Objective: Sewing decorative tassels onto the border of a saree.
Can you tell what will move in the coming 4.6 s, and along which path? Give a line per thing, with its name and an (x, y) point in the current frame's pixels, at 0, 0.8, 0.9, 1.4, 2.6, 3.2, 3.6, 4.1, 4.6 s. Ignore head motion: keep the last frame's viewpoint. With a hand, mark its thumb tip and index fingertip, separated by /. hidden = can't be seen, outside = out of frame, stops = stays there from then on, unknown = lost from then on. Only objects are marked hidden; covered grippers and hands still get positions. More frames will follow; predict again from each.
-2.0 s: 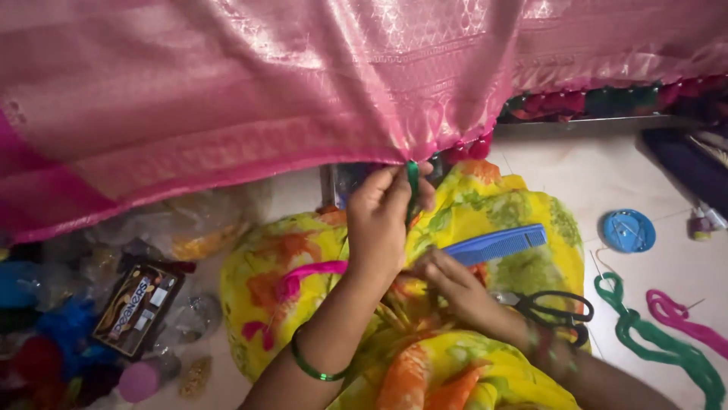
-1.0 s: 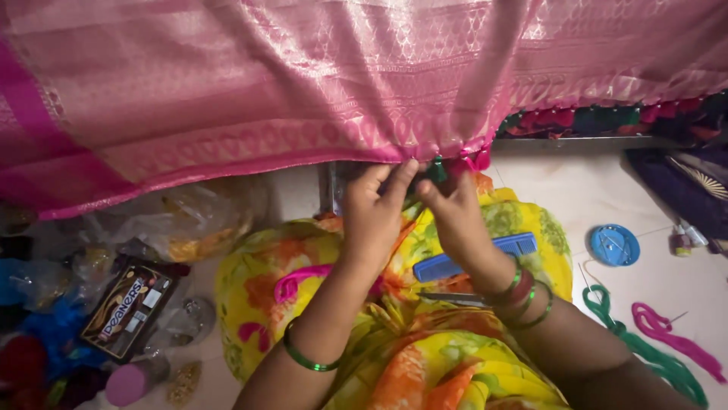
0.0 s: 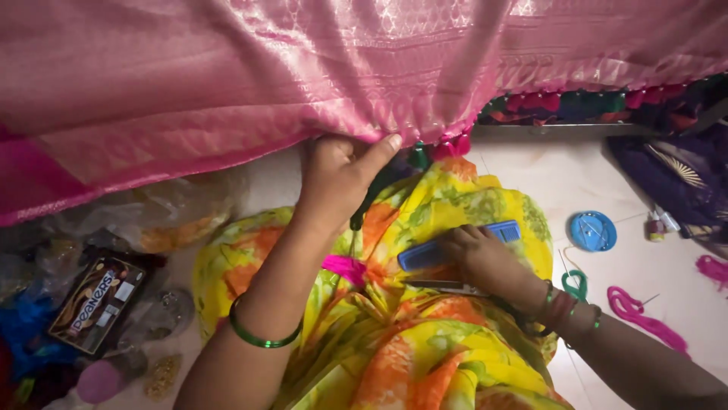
pink silk saree: (358, 68) (356, 80) (352, 81) (355, 81) (349, 62) (347, 35) (333, 43) (355, 41) (365, 38)
green tassel thread bunch: (379, 186) (379, 208) (399, 172) (394, 166) (383, 181) (397, 188) (385, 179) (390, 178) (391, 177)
blue plastic comb: (458, 246) (495, 168) (496, 185) (493, 172) (446, 226) stops
thin metallic thread: hidden hidden hidden hidden hidden outside outside (417, 70) (461, 170)
left hand: (396, 141)/(396, 138) (391, 133)/(399, 140) (392, 136)/(401, 142) (396, 140)/(403, 145) (381, 160)/(379, 154) (392, 161)/(395, 155) (387, 159)/(392, 160) (391, 161)/(396, 158) (386, 155)/(393, 155)
right hand: (458, 263)/(438, 238) (462, 177)/(431, 161) (462, 195)/(436, 191) (461, 185)/(438, 174) (400, 169)/(396, 167) (439, 165)/(444, 166) outside (435, 161)/(427, 154) (614, 181)/(613, 177)

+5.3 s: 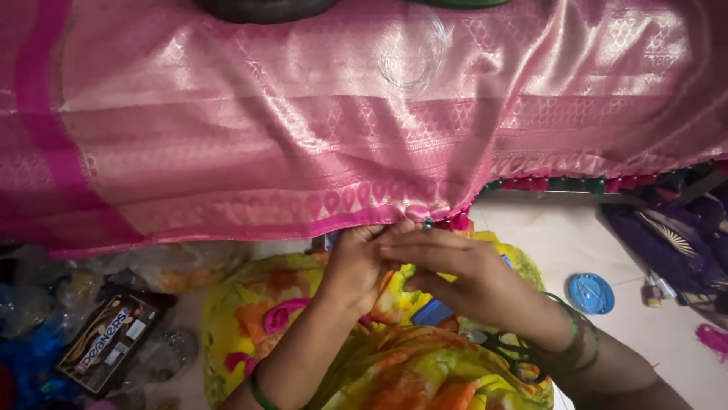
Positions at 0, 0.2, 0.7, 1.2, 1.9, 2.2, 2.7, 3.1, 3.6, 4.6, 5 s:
green tassel thread bunch: (401, 236) (401, 236) (404, 236) (394, 236) (372, 268) (373, 266) (373, 262) (373, 258) (369, 261) (362, 245) (359, 238)
thin metallic thread: (440, 234) (434, 234) (421, 234) (432, 252) hidden hidden hidden hidden hidden hidden hidden
left hand: (401, 224)/(407, 220) (392, 224)/(404, 225) (395, 219)/(404, 222) (391, 221)/(398, 228) (396, 239)/(405, 236) (385, 241)/(392, 240) (373, 226)/(373, 213) (383, 232)/(385, 226) (382, 229)/(384, 229) (368, 233)/(368, 213) (374, 224)/(368, 220)
right hand: (413, 287)/(393, 254) (405, 281)/(380, 246) (449, 285)/(434, 247) (473, 256)/(461, 226) (423, 222)/(405, 219) (395, 230)/(355, 227) (375, 201)/(356, 188) (387, 221)/(385, 214) (419, 236)/(402, 226) (379, 208)/(369, 197) (384, 216)/(362, 204)

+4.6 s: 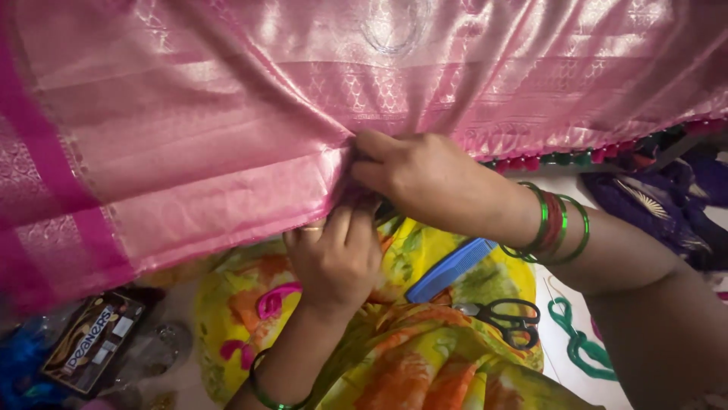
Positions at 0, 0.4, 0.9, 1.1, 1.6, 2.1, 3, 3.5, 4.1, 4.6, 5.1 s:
pink silk saree: (364, 93) (364, 98) (367, 101) (370, 102) (369, 105) (360, 117) (365, 98) (368, 108) (356, 115) (367, 113) (366, 114)
green tassel thread bunch: (360, 229) (357, 222) (374, 233) (377, 229) (382, 219) (386, 210) (380, 216) (376, 219) (376, 216) (384, 215) (381, 209)
left hand: (369, 216)/(367, 195) (372, 208)/(365, 203) (379, 210)/(381, 207) (380, 210)/(382, 206) (380, 210)/(375, 195) (381, 217)/(377, 208) (370, 217)/(363, 209) (384, 214)/(380, 205) (361, 199)/(366, 203) (379, 214)/(373, 209) (391, 221)/(384, 221)
right hand: (379, 189)/(369, 178) (384, 198)/(362, 186) (402, 211)/(399, 203) (406, 207)/(403, 198) (419, 219)/(400, 212) (407, 214)/(403, 206) (376, 197)/(358, 189) (401, 203)/(402, 201) (400, 203)/(396, 204) stops

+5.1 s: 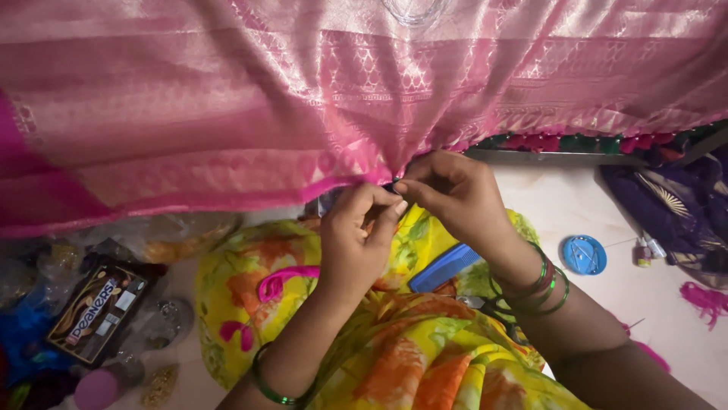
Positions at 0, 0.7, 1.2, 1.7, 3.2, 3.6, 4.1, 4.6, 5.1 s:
pink silk saree: (375, 85) (382, 88) (380, 86) (377, 92) (395, 91) stops
green tassel thread bunch: (389, 190) (392, 213) (394, 228) hidden (413, 222) (429, 200) (416, 212) stops
thin metallic thread: (398, 198) hidden hidden hidden (420, 205) stops
left hand: (399, 202)/(392, 203) (406, 208)/(403, 207) (396, 202)/(392, 204) (401, 210)/(398, 207) (398, 210)/(413, 181) (408, 203)/(420, 174) (392, 212)/(401, 189) (404, 207)/(402, 207) (397, 201)/(391, 202)
right hand: (405, 188)/(408, 185) (429, 201)/(419, 189) (408, 201)/(399, 185) (416, 197)/(416, 188) (435, 218)/(433, 207) (436, 216)/(436, 208) (440, 212)/(441, 202) (445, 210)/(428, 196) (456, 206)/(437, 193)

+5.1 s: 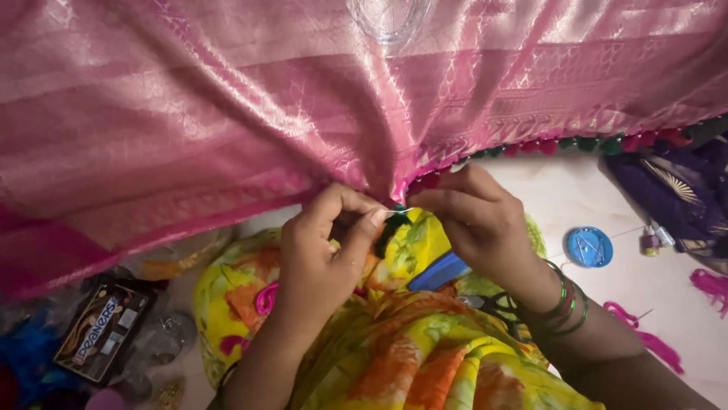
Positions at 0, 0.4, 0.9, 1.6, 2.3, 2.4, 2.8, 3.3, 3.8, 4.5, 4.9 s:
pink silk saree: (364, 93) (364, 94) (356, 91) (348, 88) (348, 88) (350, 89) (364, 90) (351, 98) (342, 93) (349, 86) (328, 92)
green tassel thread bunch: (390, 229) (390, 229) (390, 229) (390, 229) (390, 229) (390, 229) (390, 229) (390, 229) (388, 206) (384, 187) (369, 203)
black-handled scissors: (485, 304) (485, 304) (485, 304) (485, 304) (485, 304) (485, 304) (485, 304) (486, 307) (488, 309) (531, 320) (484, 268)
thin metallic thread: (399, 211) (399, 217) (404, 208) (398, 213) (393, 217) (406, 212) (398, 213) (399, 218) (391, 202) (383, 185) (369, 199)
left hand: (376, 210)/(369, 212) (391, 212)/(389, 214) (392, 215)/(394, 206) (376, 224)/(372, 222) (379, 222)/(368, 224) (371, 217)/(365, 221) (369, 217)/(366, 217) (405, 241)/(400, 235) (396, 220)/(388, 216) (385, 199)/(379, 199) (357, 209)/(355, 211)
right hand: (440, 210)/(418, 199) (413, 228)/(399, 221) (425, 208)/(416, 201) (402, 214)/(389, 204) (422, 218)/(419, 215) (430, 212)/(435, 209) (432, 214)/(436, 209) (420, 262)/(418, 262) (492, 335)/(480, 314) (556, 342)/(540, 317) (541, 331)/(530, 307)

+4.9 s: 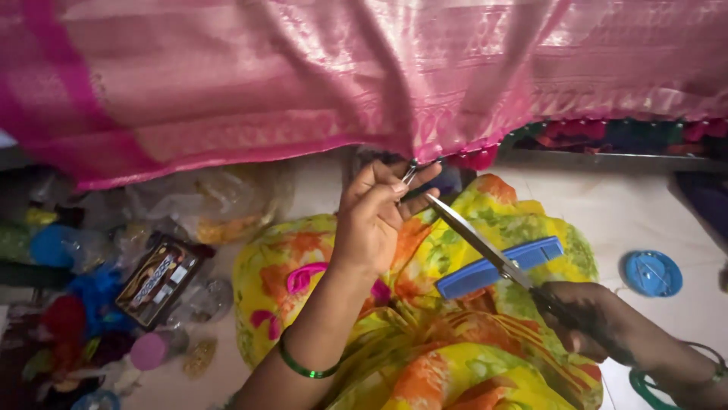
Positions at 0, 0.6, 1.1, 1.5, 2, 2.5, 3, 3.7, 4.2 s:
pink silk saree: (387, 71) (404, 70) (389, 74) (384, 76) (388, 77) (377, 79) (357, 71) (355, 71) (350, 74)
black-handled scissors: (514, 273) (496, 259) (496, 263) (499, 256) (493, 261) (486, 261) (472, 254) (474, 244) (472, 225)
left hand: (395, 184)/(393, 184) (394, 188)/(389, 187) (391, 163)/(390, 158) (393, 165)/(392, 165) (398, 176)/(397, 176) (390, 180)/(390, 181) (367, 156)/(371, 151) (358, 156)/(364, 154) (362, 170)/(362, 165)
right hand: (566, 344)/(558, 324) (543, 320)/(536, 318) (525, 328)/(532, 317) (530, 319)/(534, 311) (525, 323)/(532, 317) (514, 325)/(523, 318) (503, 313)/(511, 309) (492, 300)/(504, 290) (486, 285)/(505, 259)

